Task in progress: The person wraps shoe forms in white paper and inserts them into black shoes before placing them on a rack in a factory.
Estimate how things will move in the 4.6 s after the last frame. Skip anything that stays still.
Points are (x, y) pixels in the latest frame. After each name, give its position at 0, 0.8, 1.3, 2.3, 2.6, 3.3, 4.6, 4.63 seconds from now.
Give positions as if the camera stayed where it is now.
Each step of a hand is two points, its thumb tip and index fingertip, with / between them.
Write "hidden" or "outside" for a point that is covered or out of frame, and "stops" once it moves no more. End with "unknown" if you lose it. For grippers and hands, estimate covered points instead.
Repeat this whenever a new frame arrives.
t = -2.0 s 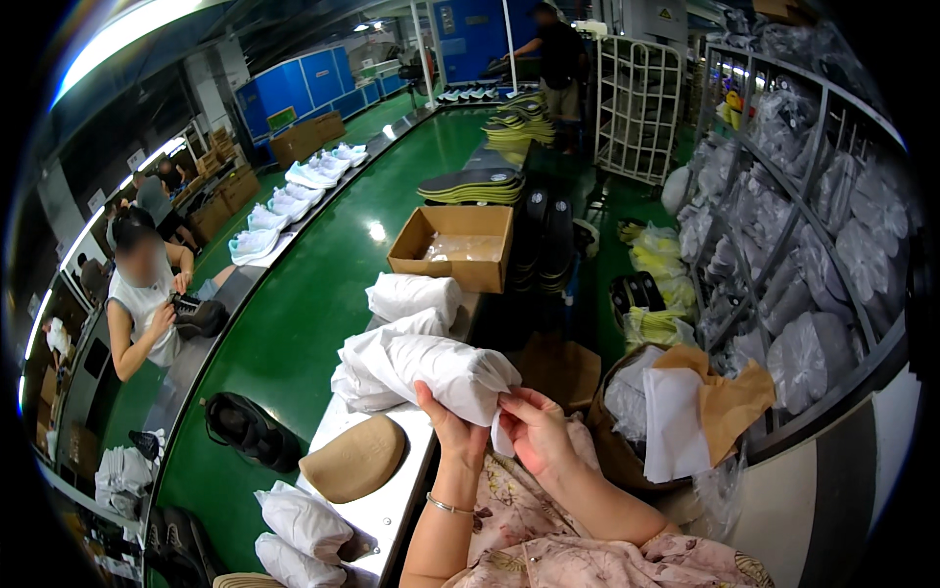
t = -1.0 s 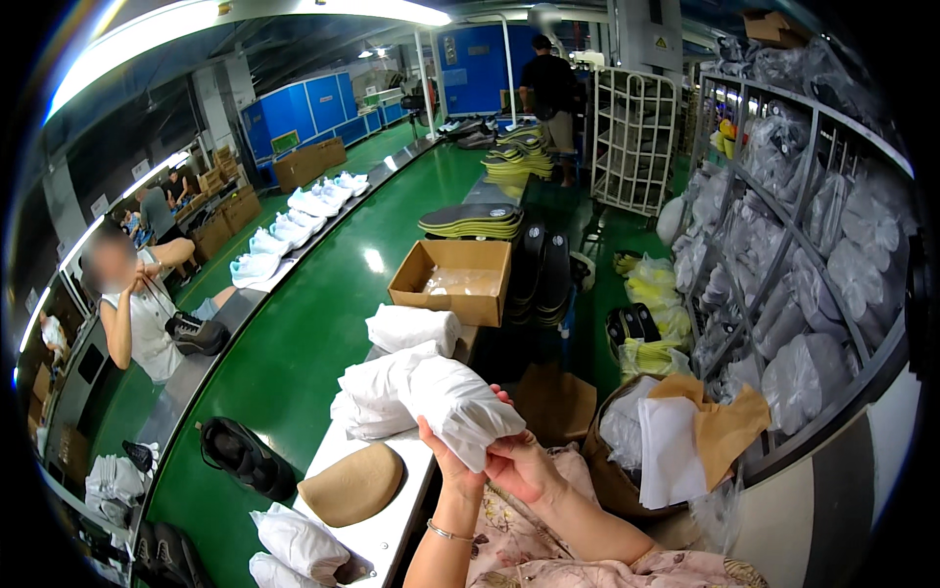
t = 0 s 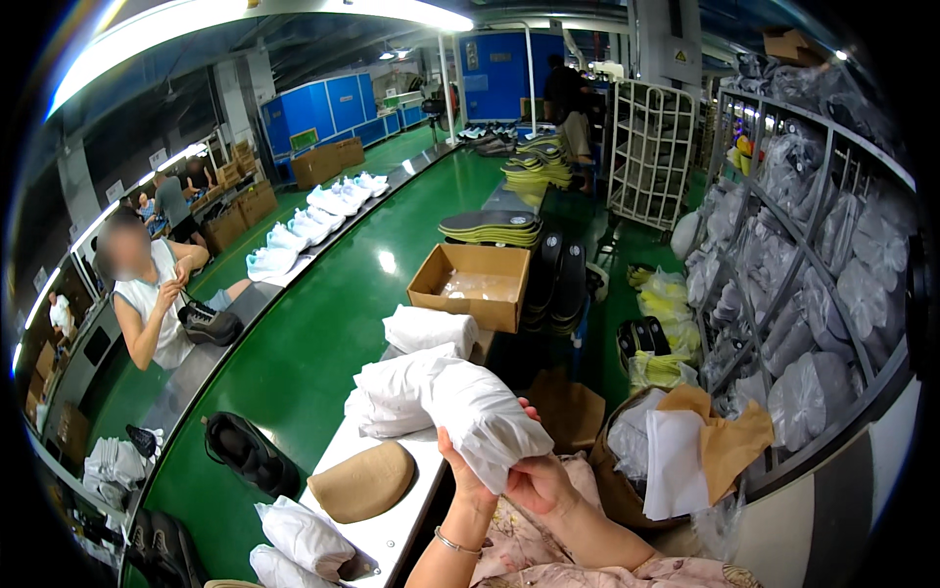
white paper-wrapped shoe form: (485, 419) (484, 406) (488, 407) (501, 441) (501, 435) (513, 380) (430, 330) (430, 331)
left hand: (429, 427)/(506, 398) (493, 425)/(486, 402) (430, 393)/(437, 396) (435, 394)/(449, 392) (427, 388)/(451, 388) (486, 402)/(515, 389) (447, 378)/(420, 361) (448, 378)/(420, 361)
right hand: (513, 466)/(519, 406) (512, 461)/(547, 407) (525, 463)/(564, 415) (534, 483)/(558, 433) (531, 486)/(561, 428) (536, 423)/(558, 396) (456, 358)/(476, 325) (456, 358)/(476, 324)

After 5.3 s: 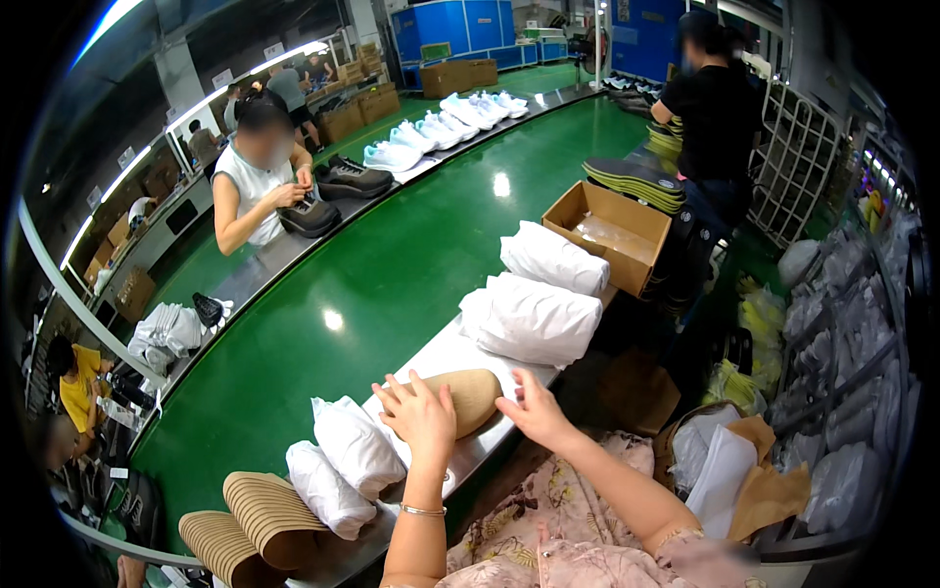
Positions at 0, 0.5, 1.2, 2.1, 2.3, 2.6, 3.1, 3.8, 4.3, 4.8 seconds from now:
tan cardboard shoe form: (461, 401) (479, 395) (470, 410) (466, 412) (482, 421) (463, 411) (549, 418) (656, 438) (643, 488) (610, 478)
tan cardboard shoe form: hidden hidden hidden (453, 401) (462, 405) (477, 411) (452, 377) (464, 371) (465, 380) (465, 380)
left hand: (438, 391)/(406, 374) (448, 392)/(435, 382) (446, 356)/(463, 343) (427, 370)/(438, 356) (478, 364)/(488, 347) (459, 364)/(472, 350) (404, 363)/(407, 339) (421, 384)/(394, 361) (612, 461)/(618, 472) (579, 450)/(587, 460)
right hand: (499, 402)/(511, 372) (516, 347)/(506, 348) (463, 349)/(453, 365) (466, 371)/(459, 381) (485, 357)/(472, 363) (490, 364)/(480, 376) (622, 383)/(607, 387) (721, 414)/(706, 410) (680, 445)/(670, 448) (704, 462)/(720, 462)

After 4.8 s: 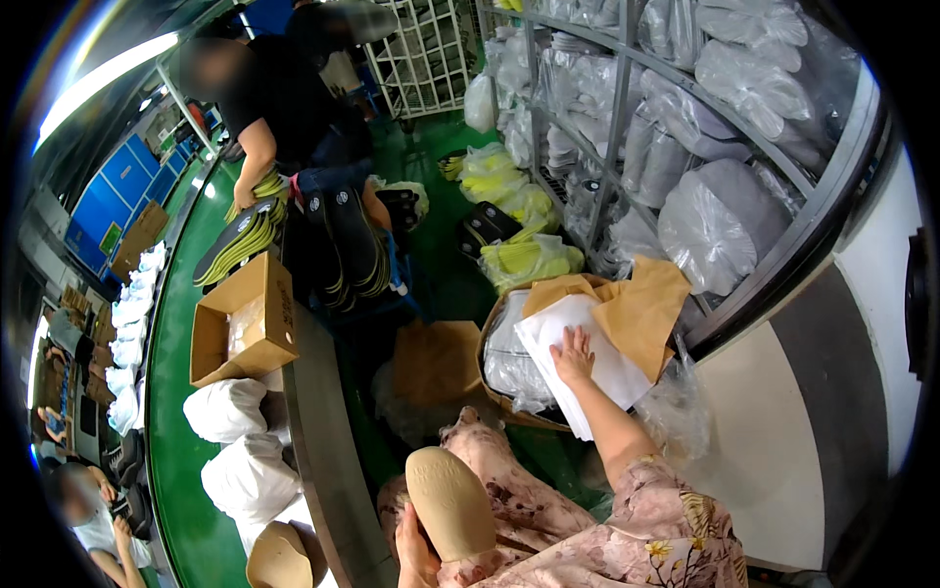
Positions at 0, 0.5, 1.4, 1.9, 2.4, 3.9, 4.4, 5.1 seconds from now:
tan cardboard shoe form: (451, 503) (457, 482) (373, 459) (329, 476) (363, 501) (303, 506) (313, 498) (309, 492)
white wrapping paper sheet: (582, 360) (583, 361) (400, 456) (374, 523) (393, 533) (293, 530) (309, 526) (309, 524)
left hand: (406, 505)/(427, 498) (416, 485)/(436, 481) (393, 490)/(392, 476) (376, 512)/(369, 497) (386, 517)/(382, 501) (334, 524)/(323, 489) (301, 537)/(336, 481) (305, 517)/(338, 477)
right hand: (552, 350)/(567, 331) (576, 351)/(578, 341) (388, 445)/(379, 442) (349, 510)/(305, 464) (350, 507)/(303, 443) (288, 530)/(255, 461) (343, 463)/(337, 479) (334, 454)/(343, 446)

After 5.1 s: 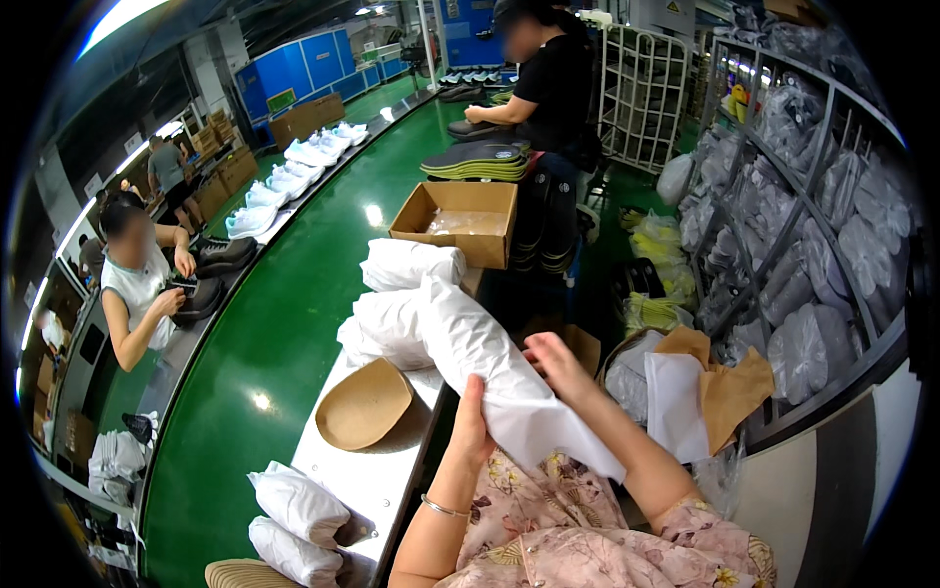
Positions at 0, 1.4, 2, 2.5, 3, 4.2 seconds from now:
tan cardboard shoe form: (482, 360) (450, 352) (455, 353) (468, 357) (476, 353) (520, 361)
white wrapping paper sheet: (492, 375) (450, 352) (455, 353) (468, 357) (476, 353) (520, 361)
left hand: (471, 374)/(505, 365) (429, 369)/(476, 344) (432, 367)/(489, 340) (432, 373)/(499, 340) (441, 375)/(510, 342) (446, 327)/(455, 335)
right hand: (532, 340)/(524, 345) (512, 392)/(521, 385) (522, 389)/(515, 384) (532, 391)/(512, 354) (549, 390)/(528, 355) (553, 403)/(578, 343)

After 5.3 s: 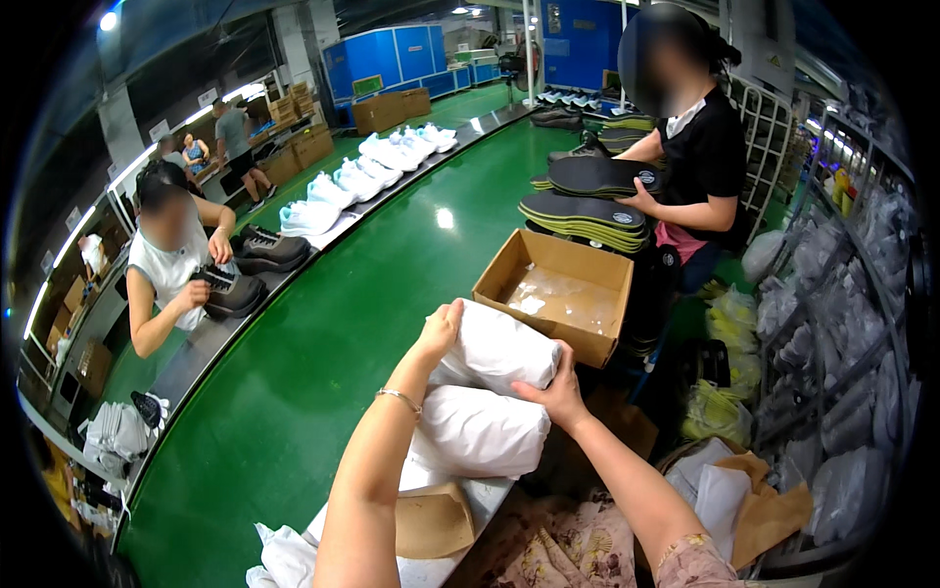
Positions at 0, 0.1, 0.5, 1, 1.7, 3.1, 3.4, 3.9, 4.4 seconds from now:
tan cardboard shoe form: (430, 520) (430, 520) (430, 520) (414, 508) (604, 521) (605, 528) (623, 494) (591, 500) (584, 506)
white wrapping paper sheet: (721, 507) (721, 507) (721, 507) (721, 507) (721, 507) (723, 513) (681, 506) (644, 537) (624, 567)
left hand: (458, 299)/(457, 309) (457, 300)/(457, 312) (438, 308)/(414, 293) (399, 367)/(379, 344) (578, 497)/(586, 496) (588, 510)/(588, 515) (607, 510)/(609, 509) (581, 520)/(587, 520) (579, 535)/(588, 525)
right hand: (515, 385)/(553, 341) (514, 385)/(550, 342) (601, 388)/(610, 354) (468, 534)/(466, 529) (642, 525)/(631, 521) (692, 506)/(683, 497) (661, 498)/(647, 483) (607, 509)/(619, 466) (573, 543)/(595, 452)

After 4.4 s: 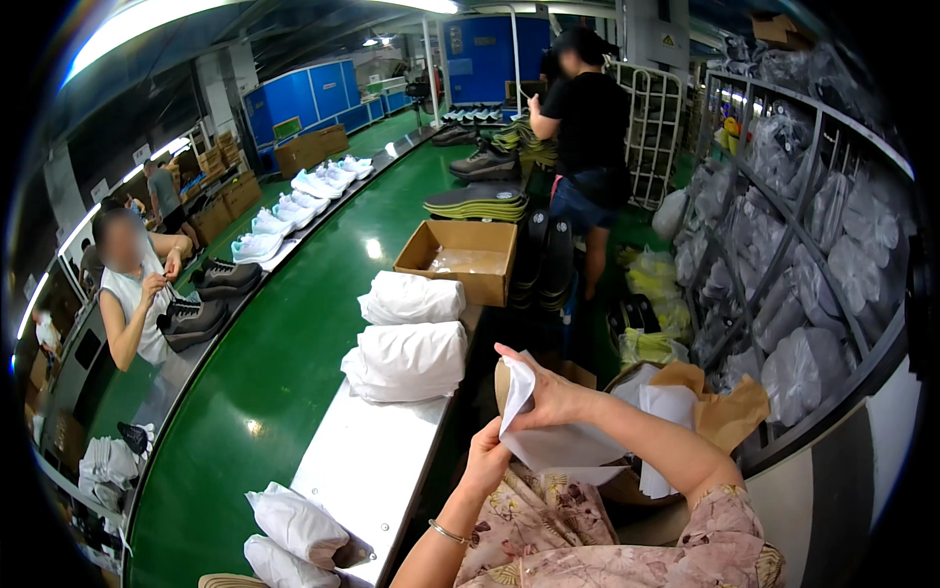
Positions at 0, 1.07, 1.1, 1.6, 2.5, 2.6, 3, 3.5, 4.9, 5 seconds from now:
tan cardboard shoe form: (505, 392) (523, 375) (521, 373) (478, 381) (490, 399) (489, 396) (477, 394) (456, 383) (428, 376) (433, 374)
white wrapping paper sheet: (555, 434) (553, 382) (551, 381) (503, 391) (499, 411) (498, 409) (490, 404) (465, 386) (432, 374) (437, 372)
left hand: (519, 433)/(524, 423) (479, 419)/(483, 413) (486, 423)/(485, 412) (489, 416)/(484, 400) (442, 407)/(492, 389) (441, 408)/(491, 389) (449, 414)/(490, 393) (443, 396)/(470, 375) (390, 396)/(459, 362) (396, 396)/(464, 364)
right hand: (509, 429)/(500, 346) (508, 387)/(525, 320) (504, 386)/(524, 319) (477, 394)/(503, 335) (543, 381)/(521, 384) (543, 381)/(522, 384) (528, 383)/(515, 379) (516, 442)/(518, 375) (507, 418)/(491, 407) (510, 415)/(491, 403)

